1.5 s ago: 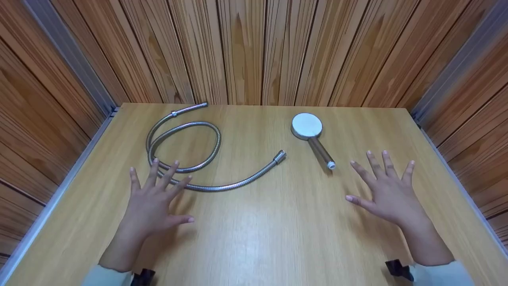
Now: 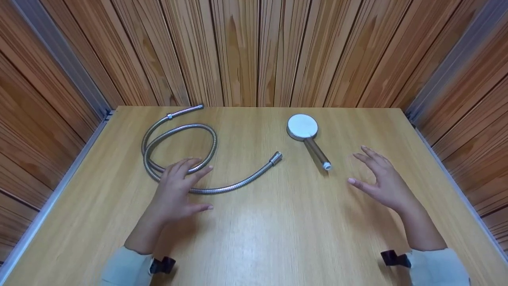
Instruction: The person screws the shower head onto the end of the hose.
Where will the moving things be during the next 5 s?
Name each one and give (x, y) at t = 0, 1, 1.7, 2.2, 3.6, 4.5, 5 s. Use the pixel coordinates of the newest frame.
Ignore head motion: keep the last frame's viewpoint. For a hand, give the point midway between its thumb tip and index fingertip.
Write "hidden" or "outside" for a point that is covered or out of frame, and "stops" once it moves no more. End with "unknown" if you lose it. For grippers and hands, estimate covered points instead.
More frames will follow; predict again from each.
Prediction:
left hand: (217, 188) (234, 187) (249, 184) (260, 180) (280, 162) (281, 160) (278, 163)
right hand: (354, 168) (356, 162) (350, 158) (344, 156) (328, 147) (314, 150) (307, 152)

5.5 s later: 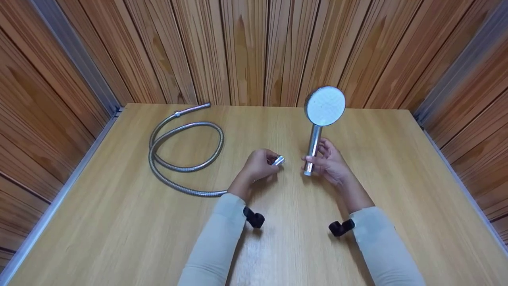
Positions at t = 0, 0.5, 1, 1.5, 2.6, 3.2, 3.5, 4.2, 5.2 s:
chrome shower head: (317, 127) (320, 123) (327, 120) (334, 122) (333, 123) (334, 124) stops
left hand: (283, 165) (286, 161) (292, 165) (298, 166) (300, 168) (299, 167) (299, 167) (303, 166) (298, 170)
right hand: (314, 148) (313, 141) (316, 135) (318, 138) stops

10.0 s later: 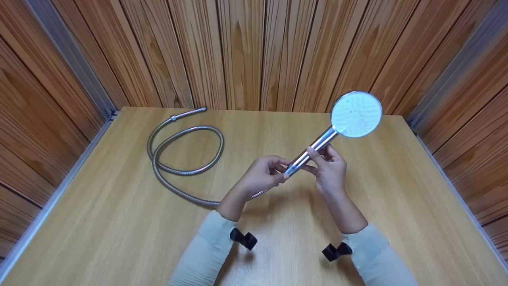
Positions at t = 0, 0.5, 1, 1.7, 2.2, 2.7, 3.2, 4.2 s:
chrome shower head: (332, 131) (329, 132) (329, 132) (331, 130) (339, 132) (346, 134) (346, 138) (338, 157)
left hand: (294, 172) (293, 176) (294, 176) (295, 171) (288, 177) (278, 185) (271, 186) (268, 188)
right hand: (315, 146) (312, 148) (315, 146) (326, 142) (332, 143) (340, 143) (341, 146) (337, 160)

